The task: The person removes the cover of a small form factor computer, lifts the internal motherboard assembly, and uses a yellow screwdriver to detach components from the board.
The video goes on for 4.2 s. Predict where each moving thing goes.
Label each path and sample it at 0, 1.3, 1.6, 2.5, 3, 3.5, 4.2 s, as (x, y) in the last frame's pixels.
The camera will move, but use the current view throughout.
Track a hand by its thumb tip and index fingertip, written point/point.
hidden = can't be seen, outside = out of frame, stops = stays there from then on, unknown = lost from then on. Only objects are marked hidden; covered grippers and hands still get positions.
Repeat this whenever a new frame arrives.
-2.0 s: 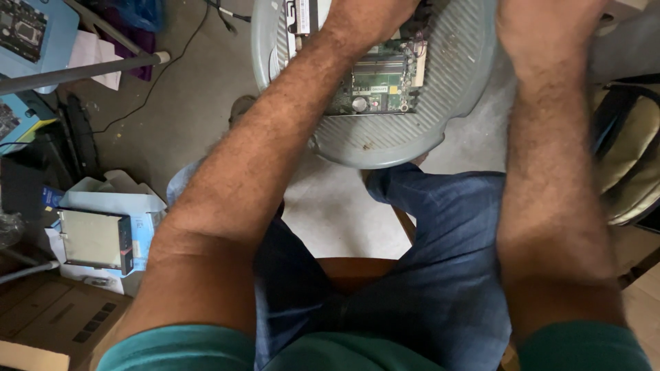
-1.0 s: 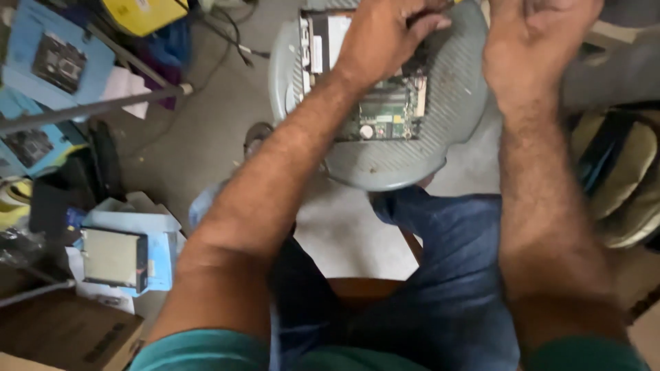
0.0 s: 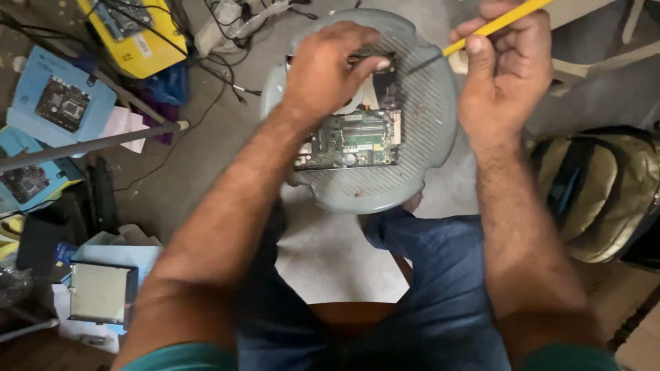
yellow screwdriver: (493, 26) (450, 58) (450, 58) (449, 75) (465, 74) (468, 75) (474, 83)
left hand: (384, 72)/(378, 41) (342, 115)/(345, 55) (342, 116)/(345, 55) (409, 107)/(406, 80) (423, 105)/(416, 94) (416, 108)/(413, 97) (412, 109)/(409, 98)
right hand: (470, 33)/(486, 15) (431, 67)/(447, 53) (430, 68)/(447, 55) (422, 86)/(420, 86) (432, 84)/(446, 72) (443, 79)/(455, 66) (460, 85)/(470, 65)

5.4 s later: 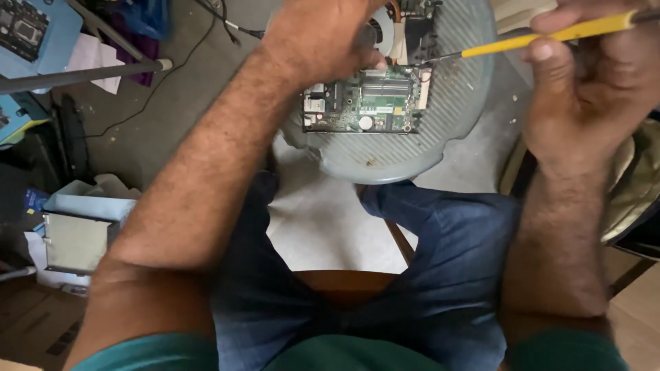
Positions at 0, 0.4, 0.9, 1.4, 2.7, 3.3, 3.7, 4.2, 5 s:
yellow screwdriver: (547, 38) (543, 27) (539, 22) (539, 20) (537, 26) (531, 17) (535, 27) (536, 35) (533, 29)
left hand: (380, 64)/(384, 3) (440, 77)/(450, 21) (473, 59)/(471, 38) (474, 58)/(469, 36) (462, 63)/(459, 43) (460, 58)/(456, 40) (459, 62)/(456, 43) (454, 66)/(453, 50) (450, 64)/(448, 50)
right hand: (540, 37)/(552, 19) (544, 26)/(557, 19) (536, 27)/(558, 3) (527, 32)/(561, 4) (516, 38)/(535, 18) (504, 31)/(534, 14) (504, 42)/(527, 22) (507, 39)/(525, 20) (527, 39)/(541, 24)

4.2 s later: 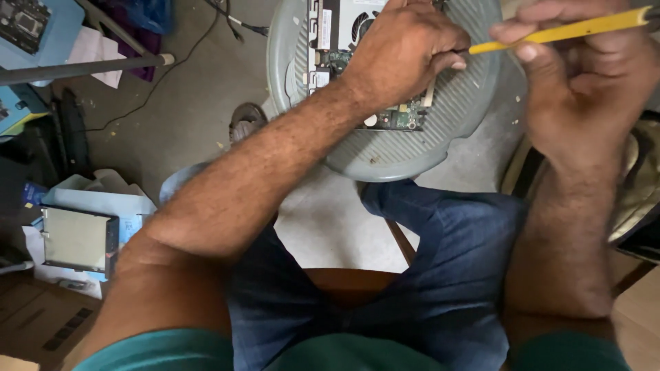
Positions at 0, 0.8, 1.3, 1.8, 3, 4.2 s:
yellow screwdriver: (549, 35) (546, 29) (551, 21) (555, 26) (549, 23) (551, 22)
right hand: (520, 39)/(538, 20) (540, 40)/(554, 25) (534, 27)/(557, 9) (544, 24)/(578, 2) (538, 29)/(558, 7) (532, 35)/(570, 7)

